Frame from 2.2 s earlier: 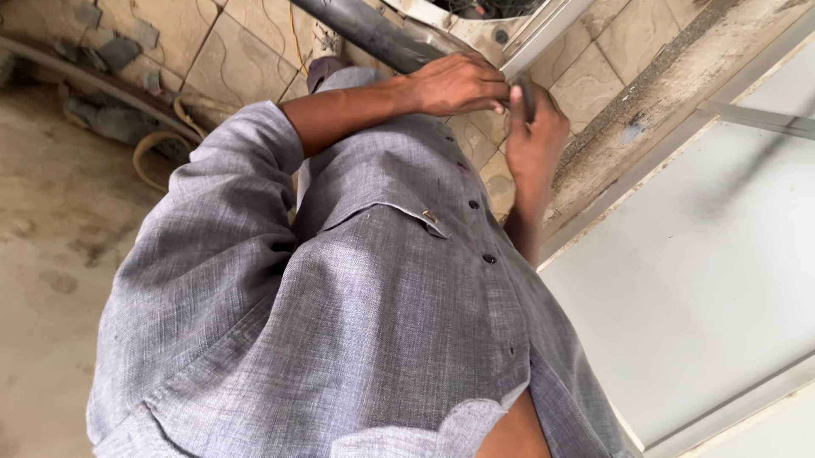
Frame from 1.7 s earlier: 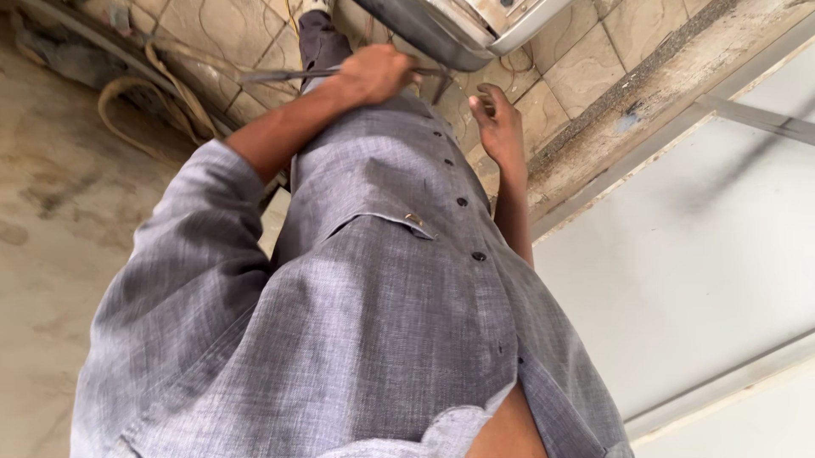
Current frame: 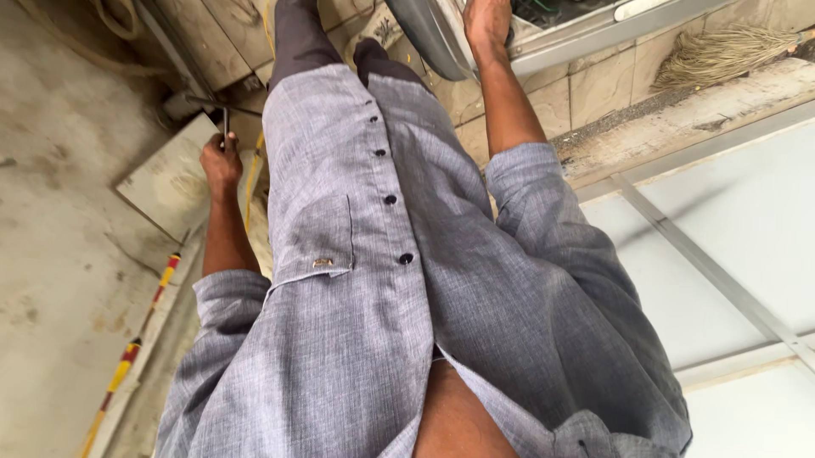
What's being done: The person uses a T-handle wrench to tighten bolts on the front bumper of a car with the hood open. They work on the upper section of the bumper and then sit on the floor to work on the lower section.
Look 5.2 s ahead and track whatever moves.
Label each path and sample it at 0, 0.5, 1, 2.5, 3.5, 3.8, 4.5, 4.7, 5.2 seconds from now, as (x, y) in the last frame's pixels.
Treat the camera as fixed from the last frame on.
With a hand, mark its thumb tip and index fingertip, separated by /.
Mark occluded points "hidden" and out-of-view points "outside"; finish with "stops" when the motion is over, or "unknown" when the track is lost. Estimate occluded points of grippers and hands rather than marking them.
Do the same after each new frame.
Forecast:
dark metal T-handle wrench: (225, 120) (245, 116) (249, 126) (248, 114) stops
left hand: (229, 129)/(228, 136) (251, 128)/(247, 131) (254, 136)/(254, 142) (253, 127)/(246, 127) stops

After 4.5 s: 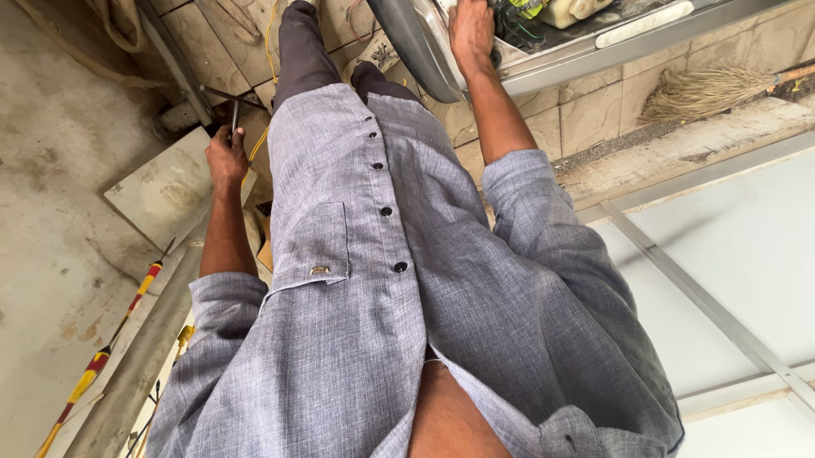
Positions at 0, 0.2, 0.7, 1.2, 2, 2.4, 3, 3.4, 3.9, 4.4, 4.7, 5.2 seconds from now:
dark metal T-handle wrench: (234, 116) (234, 116) (237, 118) (237, 114) (237, 109) (237, 110) (237, 110) (238, 111) (234, 107) (233, 107) (233, 108) (217, 56)
left hand: (239, 128)/(235, 134) (239, 129)/(235, 135) (241, 131)/(236, 132) (242, 126)/(237, 134) (240, 123)/(236, 129) (241, 120)/(237, 127) (241, 123)/(235, 127) (241, 121)/(237, 127) (239, 118)/(234, 127) (238, 118)/(233, 125) (238, 118)/(232, 125) (222, 70)/(216, 71)
right hand: (451, 7)/(461, 9) (449, 6)/(462, 8) (451, 18)/(462, 5) (451, 8)/(460, 15) (457, 9)/(458, 11) (449, 5)/(460, 15) (451, 6)/(463, 14) (449, 4)/(462, 14) (451, 7)/(465, 11) (452, 13)/(460, 21) (452, 8)/(462, 14) (421, 46)/(426, 54)

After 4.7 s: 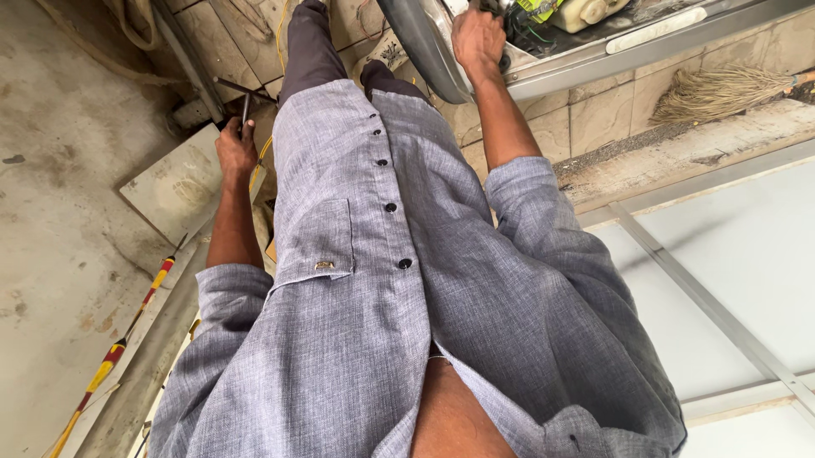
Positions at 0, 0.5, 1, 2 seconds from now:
dark metal T-handle wrench: (246, 109) (231, 59) (420, 15) (509, 122)
left hand: (250, 119)/(245, 126) (236, 73)/(230, 74) (399, 24)/(412, 9) (477, 111)/(494, 111)
right hand: (463, 12)/(472, 18) (431, 50)/(436, 57) (452, 46)/(489, 12) (496, 122)/(508, 123)

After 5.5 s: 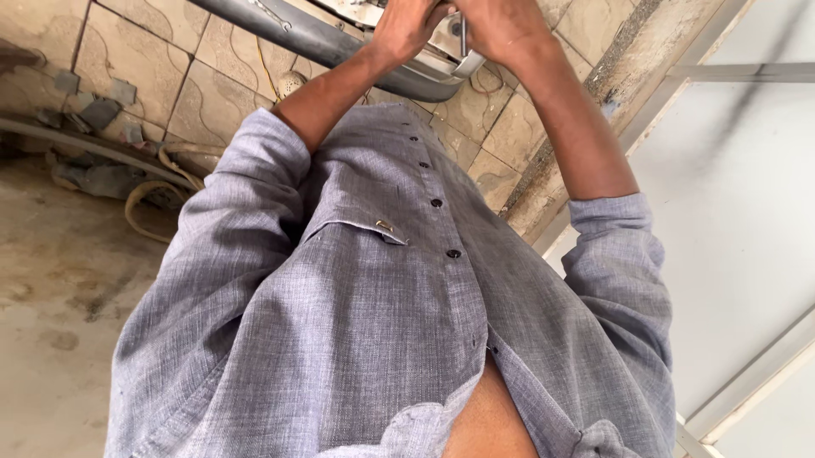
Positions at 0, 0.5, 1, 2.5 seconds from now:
dark metal T-handle wrench: (463, 31) (439, 10) (423, 4) hidden
right hand: (476, 21)/(460, 8) (441, 28)/outside (424, 10)/outside outside

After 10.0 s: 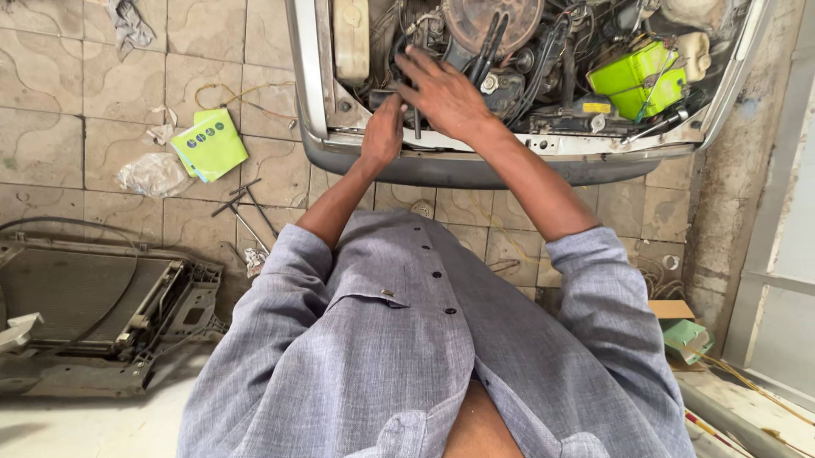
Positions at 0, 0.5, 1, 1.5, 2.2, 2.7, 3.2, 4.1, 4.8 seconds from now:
dark metal T-handle wrench: (415, 99) (409, 108) (397, 90) (398, 108) (406, 104) (399, 110) (398, 112) (412, 107) (405, 113)
right hand: (425, 98)/(408, 71) (412, 96)/(401, 51) (393, 92)/(403, 60) (400, 110)/(405, 66) (400, 96)/(404, 70) (397, 101)/(397, 71) (400, 122)/(399, 98) (397, 86)/(410, 68) (416, 104)/(401, 75)

